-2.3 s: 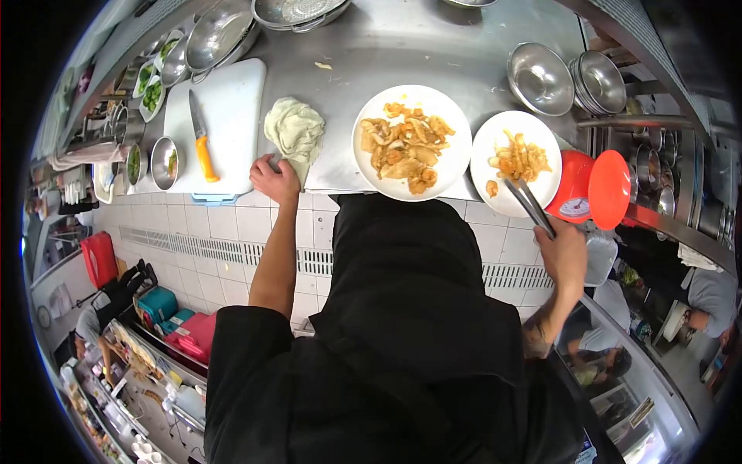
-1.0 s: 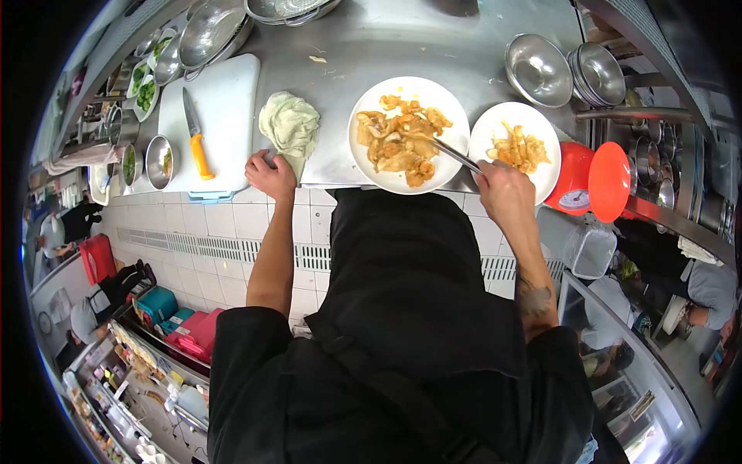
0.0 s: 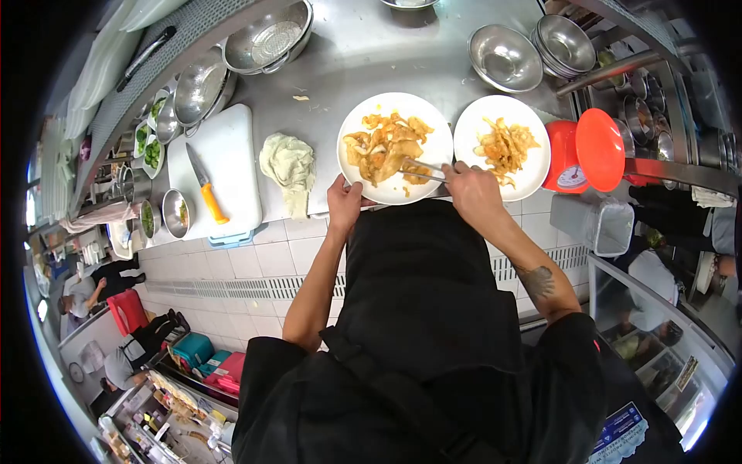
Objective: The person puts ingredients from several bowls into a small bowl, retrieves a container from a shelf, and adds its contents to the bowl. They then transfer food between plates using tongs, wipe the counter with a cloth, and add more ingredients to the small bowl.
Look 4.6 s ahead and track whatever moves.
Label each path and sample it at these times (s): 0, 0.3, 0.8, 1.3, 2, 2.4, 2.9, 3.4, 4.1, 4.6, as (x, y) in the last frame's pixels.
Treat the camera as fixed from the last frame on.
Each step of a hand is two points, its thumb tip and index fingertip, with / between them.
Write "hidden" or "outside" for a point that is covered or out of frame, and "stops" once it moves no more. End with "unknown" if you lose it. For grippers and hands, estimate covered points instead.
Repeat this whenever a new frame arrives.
metal tongs: (427, 171) (448, 136) (386, 109) (419, 168) (553, 181) (570, 149) hidden hidden (578, 42) (537, 129)
larger white plate of fried food: (394, 148) (390, 143) (387, 140) (392, 124) (387, 91) stops
white plate of fried food: (502, 147) (502, 147) (502, 147) (502, 147) (504, 148) (444, 164) (339, 130) (342, 50) (389, 23) (366, 20)
steel mixing bowl: (409, 3) (409, 3) (409, 3) (409, 3) (409, 3) (409, 3) hidden hidden (506, 37) (508, 63)
left hand: (359, 185)/(360, 172) (357, 183)/(359, 170) (354, 175)/(357, 162) (365, 169)/(365, 158) (470, 170)/(467, 159) (395, 195)/(401, 183) (298, 189)/(303, 183) (299, 90)/(307, 91) (353, 14)/(362, 15) (345, 68)/(336, 73)
right hand: (457, 186)/(451, 174) (464, 160)/(473, 153) (419, 122)/(426, 119) (453, 189)/(449, 173) (536, 205)/(541, 204) (541, 169)/(548, 175) (410, 14)/(411, 8) outside (538, 50)/(541, 56) (509, 154)/(510, 170)

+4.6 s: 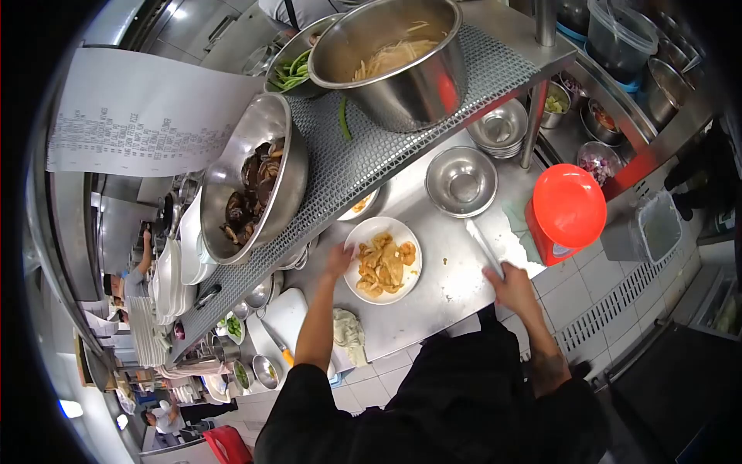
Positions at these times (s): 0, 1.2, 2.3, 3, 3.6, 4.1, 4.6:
metal tongs: (485, 248) (504, 300) (245, 377) (220, 359) stops
larger white plate of fried food: (381, 260) (427, 155) (414, 141) stops
steel mixing bowl: hidden hidden (213, 283) (213, 283) (213, 283) (213, 283) (222, 267)
left hand: (352, 245)/(349, 249) (398, 163)/(402, 166) (336, 443)/(336, 440) (217, 452)/(209, 446) (204, 411)/(204, 407) (251, 422)/(254, 419) (260, 421)/(264, 419)
right hand: (485, 270)/(498, 279) (501, 326)/(511, 332) (244, 392)/(243, 383) (213, 371)/(214, 363) (228, 281)/(231, 273) (221, 270)/(224, 262) (222, 264)/(225, 255)

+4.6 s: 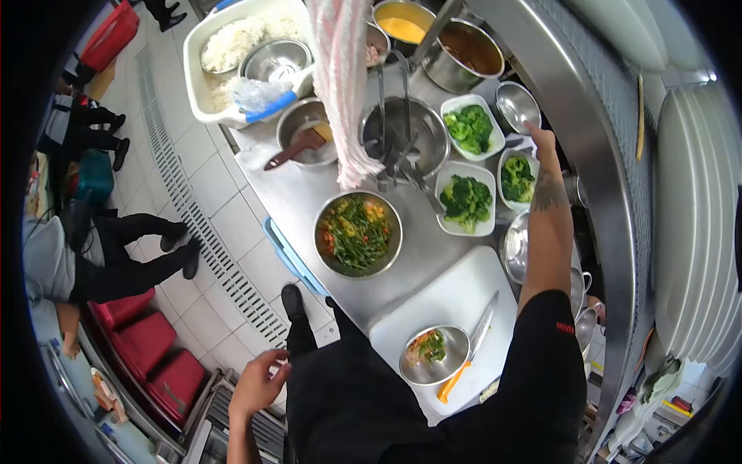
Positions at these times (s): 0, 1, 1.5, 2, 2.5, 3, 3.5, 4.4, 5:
pale green wiping cloth: (490, 390) (490, 390) (490, 390) (490, 390) (503, 421) (512, 452) (485, 414) (539, 389) (509, 395)
steel mixing bowl: (517, 108) (494, 458) (566, 427) stops
steel mixing bowl: (516, 247) (528, 242) (521, 389) (555, 416) stops
left hand: (290, 367)/(287, 355) (519, 240)/(515, 235) (503, 397)/(505, 389) (554, 435)/(551, 430) (508, 432)/(515, 424) outside/(454, 454) (354, 439)/(352, 432) (316, 460)/(315, 456) (339, 454)/(340, 447)
right hand: (529, 122)/(537, 127) outside (558, 444)/(556, 441) (500, 453)/(496, 452) (513, 445)/(507, 438) (521, 452)/(527, 450) (477, 426)/(491, 419) (537, 378)/(544, 371) (491, 391)/(492, 386)

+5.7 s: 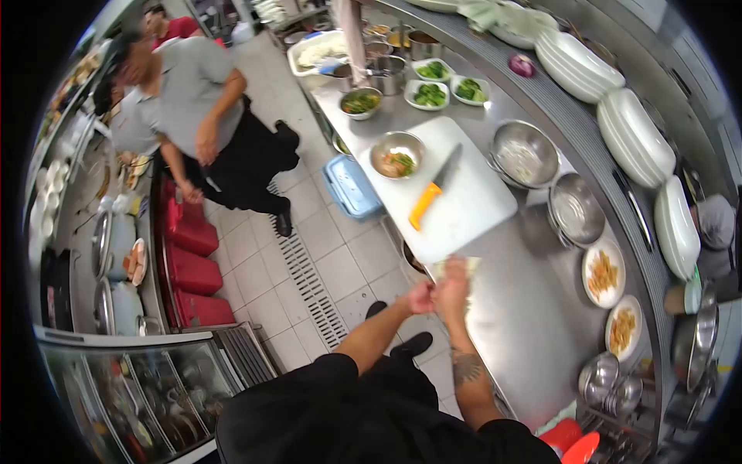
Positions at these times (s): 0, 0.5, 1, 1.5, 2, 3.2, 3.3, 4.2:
pale green wiping cloth: (459, 278) (524, 253) (497, 205) (457, 290) (495, 288) stops
left hand: (434, 281)/(446, 288) (426, 295)/(441, 302) (417, 274)/(428, 282) (412, 291)/(423, 296) (332, 261)/(339, 261) (281, 211)/(281, 213) (267, 199)/(267, 202) (216, 179)/(218, 181)
right hand: (445, 280)/(450, 260) (515, 249)/(532, 238) (483, 207)/(491, 196) (467, 296)/(469, 280) (492, 289)/(510, 275) (331, 159)/(329, 153) (302, 144)/(298, 142) (232, 103)/(233, 105)

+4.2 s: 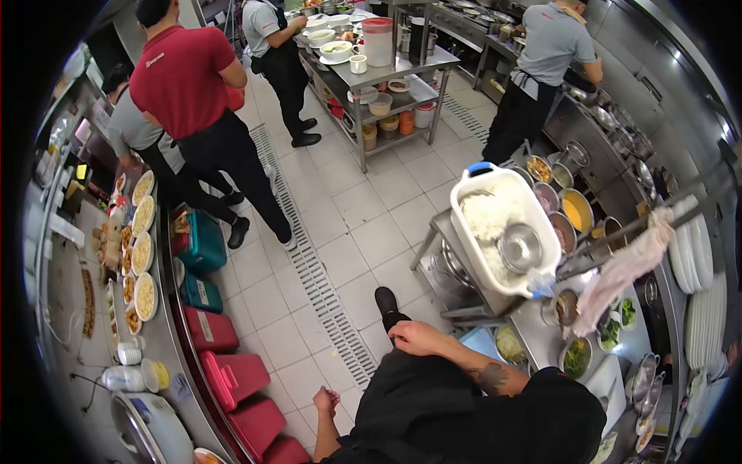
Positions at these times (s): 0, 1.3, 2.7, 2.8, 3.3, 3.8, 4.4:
left hand: (321, 385)/(329, 392) (323, 172)/(317, 174) (464, 456)/(449, 456) outside outside/(512, 463) outside (555, 460)/(556, 454)
right hand: (397, 340)/(393, 337) (332, 226)/(343, 225) (322, 409)/(320, 408) (331, 424)/(328, 420) outside outside (523, 458)/(520, 456)

